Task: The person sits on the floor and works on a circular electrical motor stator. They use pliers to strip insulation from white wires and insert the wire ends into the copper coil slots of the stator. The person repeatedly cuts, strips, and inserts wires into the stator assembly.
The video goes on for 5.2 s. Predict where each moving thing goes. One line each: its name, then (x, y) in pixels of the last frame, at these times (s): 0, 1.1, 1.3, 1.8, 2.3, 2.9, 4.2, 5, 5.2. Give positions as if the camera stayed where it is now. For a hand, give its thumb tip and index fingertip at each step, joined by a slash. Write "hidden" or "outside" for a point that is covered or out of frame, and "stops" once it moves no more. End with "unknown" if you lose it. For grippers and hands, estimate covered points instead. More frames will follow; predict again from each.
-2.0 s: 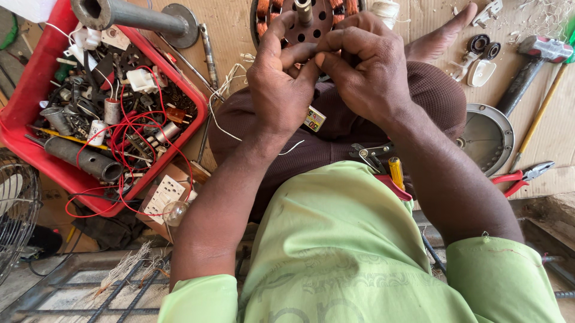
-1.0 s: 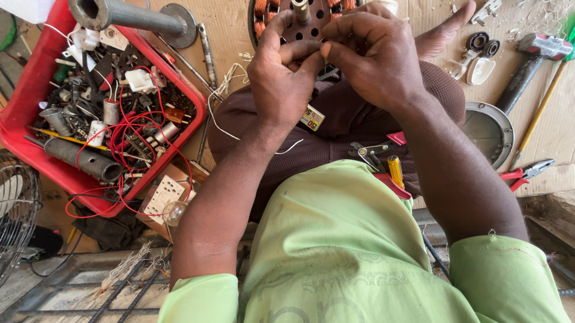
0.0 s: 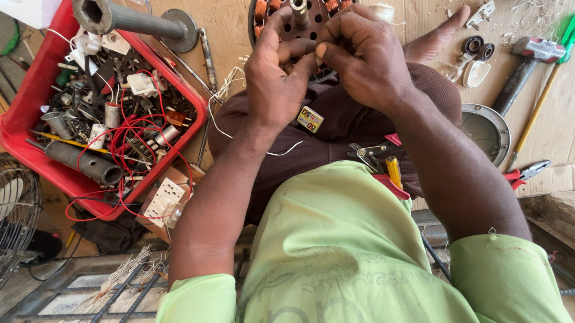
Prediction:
red-handled wire stripper: (376, 161) (376, 161) (376, 161) (376, 161) (376, 161) (376, 161) (445, 119) (436, 134) (429, 130)
long white wire sleeve: (222, 132) (222, 132) (222, 132) (222, 132) (222, 132) (232, 139) (221, 124) (224, 120) (224, 119)
left hand: (318, 53)/(290, 7) (321, 71)/(285, 14) (324, 67)/(282, 13) (319, 63)/(276, 11) (241, 107)/(236, 93) (295, 146)/(296, 139) (276, 126)/(282, 110) (288, 134)/(293, 109) (288, 138)/(295, 112)
right hand: (320, 52)/(329, 47) (369, 15)/(362, 13) (358, 37)/(352, 32) (370, 24)/(372, 36) (344, 110)/(342, 101) (316, 141)/(315, 132) (448, 135)/(455, 89) (415, 139)/(438, 110) (407, 148)/(421, 109)

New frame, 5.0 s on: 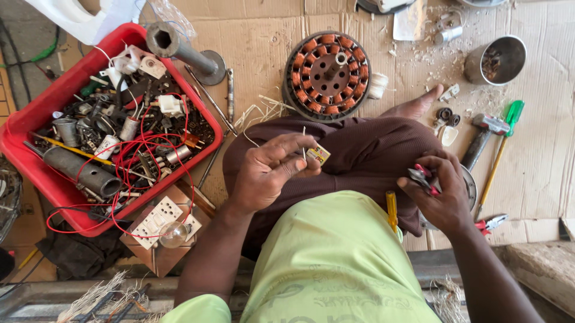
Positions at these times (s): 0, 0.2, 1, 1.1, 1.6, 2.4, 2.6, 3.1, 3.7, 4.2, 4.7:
red-handled wire stripper: (425, 180) (420, 176) (343, 171) (344, 171) (342, 173) (411, 175) (402, 187) (402, 200) stops
long white wire sleeve: (252, 141) (252, 141) (255, 142) (255, 143) (255, 143) (238, 148) (234, 147) (241, 180) (258, 145) stops
short white sleeve piece: hidden hidden hidden hidden hidden hidden hidden (337, 164) (387, 146) (389, 142) (399, 113)
left hand: (302, 163)/(311, 142) (302, 166)/(313, 145) (312, 174)/(327, 149) (312, 173)/(327, 149) (312, 171)/(326, 147) (298, 174)/(302, 142) (289, 158)/(294, 142) (333, 170)/(325, 159) (308, 90)/(304, 79) (322, 87)/(320, 81) (296, 85)/(297, 72)
right hand: (401, 184)/(421, 163) (396, 190)/(408, 160) (337, 213)/(324, 161) (338, 214)/(325, 161) (339, 217)/(326, 156) (383, 204)/(407, 148) (382, 217)/(414, 158) (343, 172)/(339, 159) (398, 145)/(392, 141) (402, 139)/(397, 138) (402, 120)/(401, 113)

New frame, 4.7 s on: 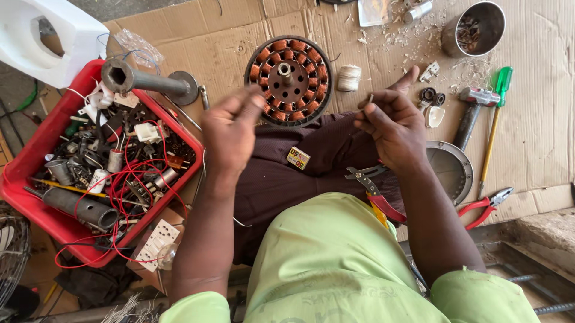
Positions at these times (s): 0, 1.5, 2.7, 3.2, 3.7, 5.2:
short white sleeve piece: (369, 100) (331, 78) (328, 78) hidden hidden (333, 73)
left hand: (259, 94)/(257, 82) (312, 96)/(311, 87) (309, 97)/(311, 89) (310, 98)/(310, 87) (315, 97)/(317, 87) (317, 92)/(318, 89)
right hand: (374, 106)/(372, 99) (336, 79)/(340, 68) (335, 79)/(336, 70) (325, 95)/(320, 88) (323, 98)/(321, 91) (342, 76)/(352, 60)

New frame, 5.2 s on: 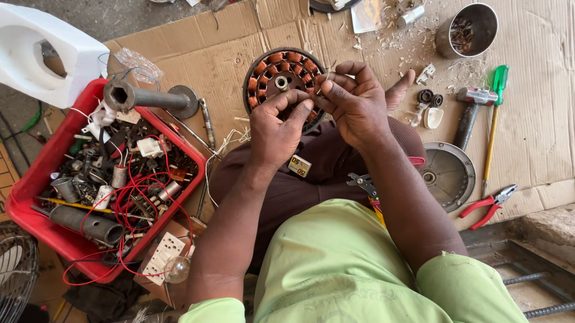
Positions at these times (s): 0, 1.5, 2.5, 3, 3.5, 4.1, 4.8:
short white sleeve piece: (324, 81) (317, 89) (317, 85) (317, 85) (314, 85) (310, 86) (308, 87)
left hand: (309, 101)/(310, 98) (309, 102)/(311, 97) (303, 104)/(305, 99) (297, 109)/(299, 100) stops
right hand: (333, 83)/(342, 67) (326, 88)/(339, 72) (319, 92)/(327, 74) (319, 91)/(329, 76) (313, 94)/(324, 76) (309, 95)/(320, 78) (308, 95)/(320, 78)

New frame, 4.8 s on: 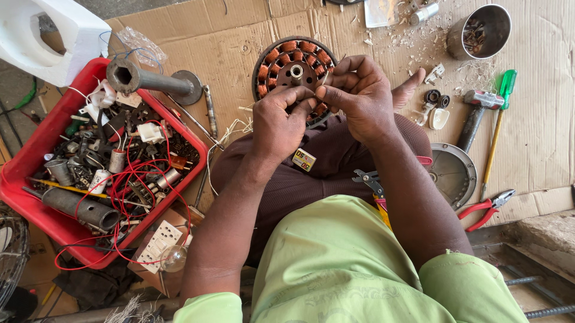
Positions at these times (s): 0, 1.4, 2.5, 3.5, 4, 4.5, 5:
short white sleeve piece: (324, 79) (321, 81) (323, 81) (362, 63) (353, 70) (339, 73) (342, 67)
left hand: (313, 100)/(315, 95) (313, 101)/(313, 97) (313, 103)/(312, 96) (321, 100)/(320, 94) (311, 116)/(297, 96) (315, 100)/(313, 92) (322, 91)/(320, 83)
right hand: (324, 88)/(337, 70) (319, 91)/(332, 73) (321, 92)/(333, 74) (361, 69)/(376, 52) (353, 77)/(364, 65) (345, 74)/(354, 64) (350, 68)/(351, 62)

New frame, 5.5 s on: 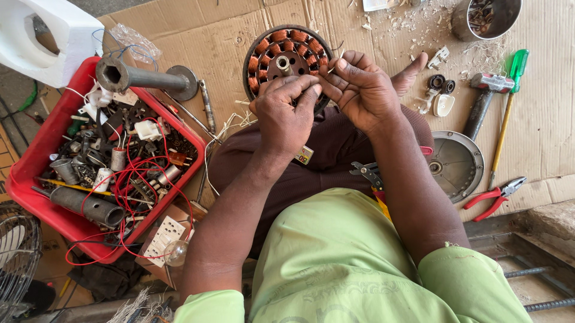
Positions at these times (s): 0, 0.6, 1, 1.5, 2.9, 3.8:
short white sleeve piece: (338, 61) (335, 62) (333, 63) (331, 66) (334, 63) (338, 81)
right hand: (344, 62)/(345, 57) (343, 63)/(347, 55) (342, 64)/(347, 56) (340, 64)/(348, 56) (338, 66)/(342, 55) (342, 86)/(344, 66)

